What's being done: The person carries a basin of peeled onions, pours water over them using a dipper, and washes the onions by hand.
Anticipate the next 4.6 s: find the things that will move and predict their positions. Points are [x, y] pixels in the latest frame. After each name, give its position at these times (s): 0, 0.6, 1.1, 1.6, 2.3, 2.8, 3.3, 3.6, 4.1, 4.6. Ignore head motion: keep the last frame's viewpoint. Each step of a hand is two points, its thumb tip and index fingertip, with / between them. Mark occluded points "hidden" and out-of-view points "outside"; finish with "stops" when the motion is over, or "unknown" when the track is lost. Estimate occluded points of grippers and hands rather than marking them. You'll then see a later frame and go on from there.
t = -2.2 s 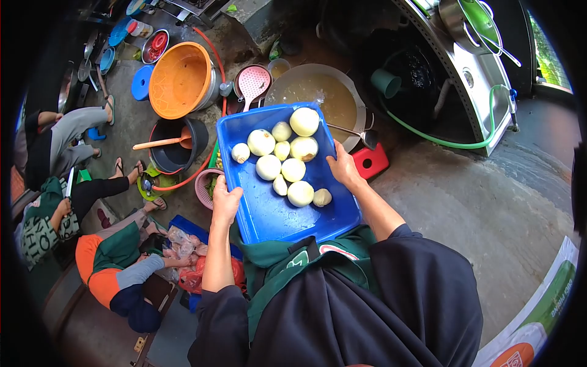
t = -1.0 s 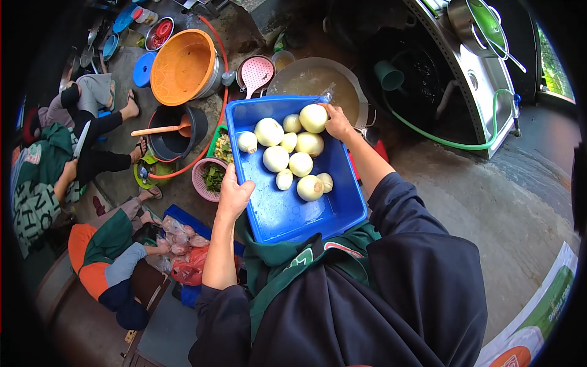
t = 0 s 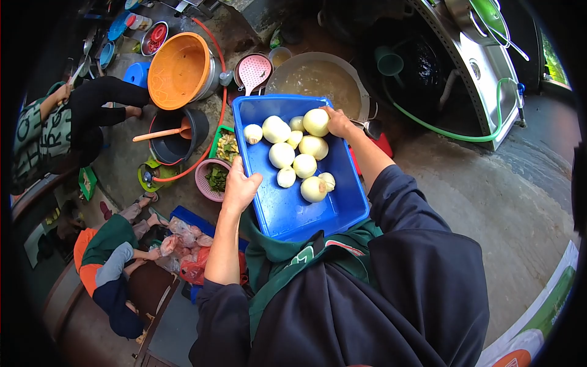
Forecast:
blue plastic basin of peeled onions: [300, 169] [300, 168] [300, 166] [295, 158] [293, 149] [282, 149] [274, 155] [266, 165] stops
large peeled onion: [316, 122] [317, 121] [315, 122] [311, 119] [321, 110] [320, 139] [306, 140] [288, 147] [275, 146] [276, 141]
left hand: [258, 173]/[255, 159] [261, 171]/[258, 159] [269, 171]/[262, 161] [260, 174]/[250, 159] [220, 193]/[217, 176] [226, 203]/[223, 185] [230, 216]/[226, 203] [227, 228]/[221, 212] [229, 233]/[221, 216] [228, 227]/[221, 210]
right hand: [327, 122]/[321, 108] [325, 124]/[320, 108] [326, 123]/[320, 109] [328, 123]/[319, 105] [354, 109]/[368, 60] [489, 35]/[501, 29] [513, 47]/[519, 38] [503, 41]/[504, 31] [499, 36]/[496, 33] [474, 11]/[481, 16]

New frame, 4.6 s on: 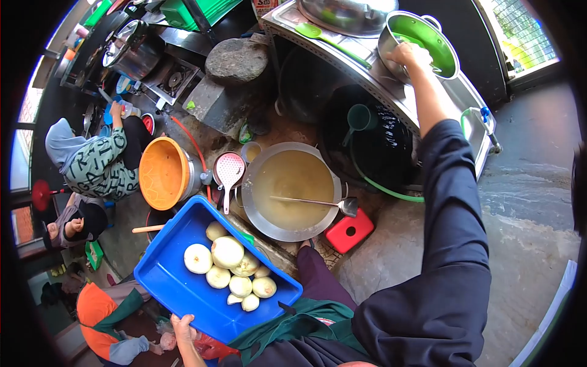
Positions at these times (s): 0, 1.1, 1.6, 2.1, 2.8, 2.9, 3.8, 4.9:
blue plastic basin of peeled onions: [217, 272] [216, 270] [214, 272] [214, 270] [201, 273] [202, 273] [192, 282] [192, 286]
stainless steel pot: [417, 48] [450, 69] [461, 69] [460, 49] [368, 71] [329, 90] [151, 178] [141, 203]
green square plastic lid: [413, 44] hidden hidden [443, 115] stops
large peeled onion: [227, 251] [225, 247] [223, 248] [223, 247] [213, 249] [214, 247] [193, 254] [191, 258]
left hand: [192, 317]/[187, 305] [190, 315]/[185, 304] [191, 316]/[186, 306] [191, 315]/[186, 304] [191, 317]/[186, 307] [192, 315]/[187, 306] [205, 324]/[201, 320] [204, 324]/[203, 321]
right hand: [395, 51]/[407, 51] [475, 88]/[470, 86] [493, 97]/[489, 96] [500, 79]/[496, 77] [363, 61]/[360, 64] [309, 83]/[308, 87] [129, 183]/[131, 178] [126, 208]/[126, 205]

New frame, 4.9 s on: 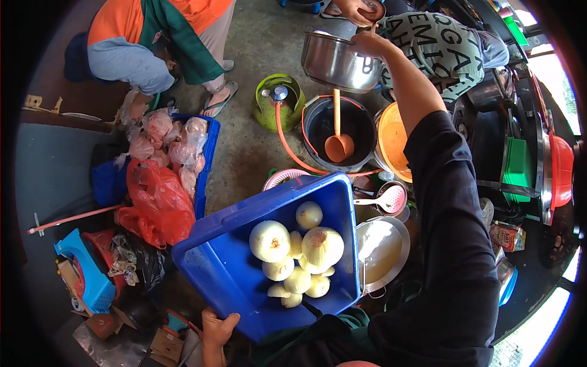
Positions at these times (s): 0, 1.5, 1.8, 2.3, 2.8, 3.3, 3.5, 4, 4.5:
blue plastic basin of peeled onions: [272, 255] [278, 256] [287, 257] [324, 277] [355, 330] outside outside outside outside
large peeled onion: [322, 248] [318, 245] [312, 235] [323, 215] [381, 236] [367, 273] [355, 275] [355, 273] [361, 272]
left hand: [236, 313]/[237, 308] [241, 314]/[241, 310] [246, 318]/[245, 312] [282, 339]/[285, 333] outside outside outside outside outside
right hand: [349, 51]/[351, 47] [374, 40]/[375, 30] [380, 218]/[374, 207] [365, 296]/[351, 293] [376, 333]/[368, 317] [382, 363]/[372, 339] [379, 359]/[370, 338] [377, 355]/[377, 338] [384, 357]/[385, 340]

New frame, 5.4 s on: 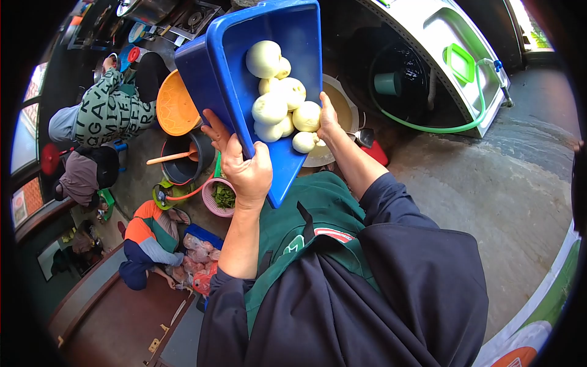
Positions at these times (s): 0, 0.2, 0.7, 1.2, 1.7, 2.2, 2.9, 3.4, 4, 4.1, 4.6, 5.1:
blue plastic basin of peeled onions: [255, 94] [260, 91] [260, 76] [249, 74] [260, 122] [225, 165] [226, 153] [221, 170] [222, 178] [224, 168] [246, 153] [249, 163]
large peeled onion: [307, 117] [310, 116] [307, 108] [338, 56] [338, 56] [338, 56] [338, 56] [338, 56] [338, 56] [338, 56] [338, 56] hidden
left hand: [255, 142]/[254, 127] [260, 135]/[260, 121] [276, 109]/[275, 108] [271, 112]/[269, 98] [236, 155]/[226, 140] [206, 210]/[204, 203] [205, 189]/[202, 189] [207, 205]/[207, 205] [207, 212]/[208, 212] [211, 203]/[211, 202] [231, 180]/[231, 180] [235, 181]/[231, 188]
right hand: [323, 91]/[312, 100] [320, 93]/[312, 98] [311, 84]/[313, 83] [303, 78]/[308, 78] [308, 116]/[315, 110] [271, 157]/[270, 145] [266, 168]/[260, 154] [244, 161]/[240, 152] [245, 175]/[243, 165] [253, 167]/[251, 155] [274, 149]/[274, 141] [279, 141]/[280, 139]

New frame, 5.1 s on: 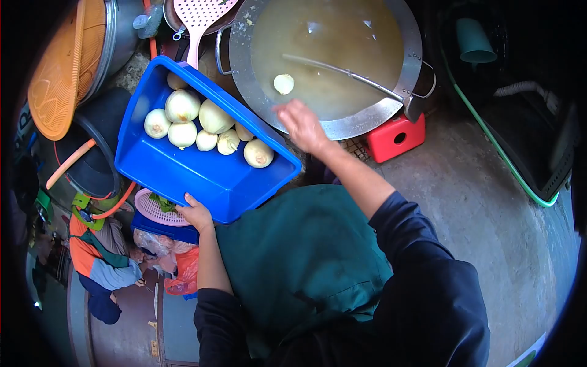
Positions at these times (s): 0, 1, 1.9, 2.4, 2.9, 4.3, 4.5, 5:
blue plastic basin of peeled onions: [204, 142] [203, 146] [191, 151] [187, 150] [188, 150] [187, 152] [189, 152] [197, 145]
teal water dipper: [474, 41] [474, 41] [474, 41] [462, 25] [517, 52] [487, 66] stops
small peeled onion: [283, 83] [301, 108] hidden hidden hidden hidden hidden hidden
left hand: [185, 193]/[181, 201] [185, 193]/[179, 201] [182, 193]/[171, 203] [180, 194]/[167, 201] [179, 193]/[169, 201] [179, 196]/[166, 201] [180, 195]/[167, 202] [183, 192]/[174, 196]
right hand: [278, 118]/[277, 111] [308, 91]/[306, 93] [461, 56]/[477, 64] [451, 56]/[456, 50] [500, 59]/[504, 56] [435, 1]/outside [432, 11]/[438, 11] [471, 44]/[470, 45]

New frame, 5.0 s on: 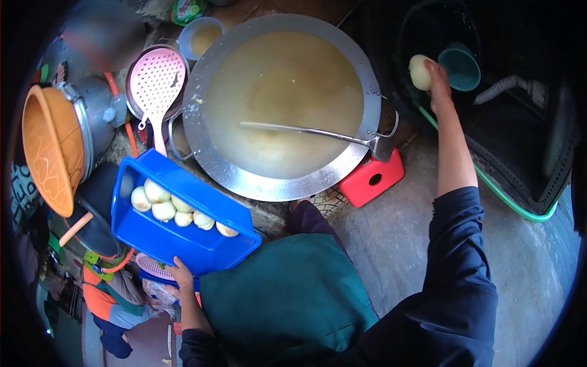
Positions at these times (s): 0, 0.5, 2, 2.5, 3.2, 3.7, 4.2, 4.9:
blue plastic basin of peeled onions: [182, 213] [181, 210] [173, 302] outside outside outside outside outside
large peeled onion: [422, 72] [335, 115] [174, 306] outside outside outside outside outside
left hand: [175, 256]/[169, 258] [175, 256]/[172, 258] [164, 322]/[160, 319] outside outside outside outside outside
right hand: [428, 61]/[429, 60] [323, 117]/[357, 88] [244, 309]/[256, 310] outside outside outside outside outside

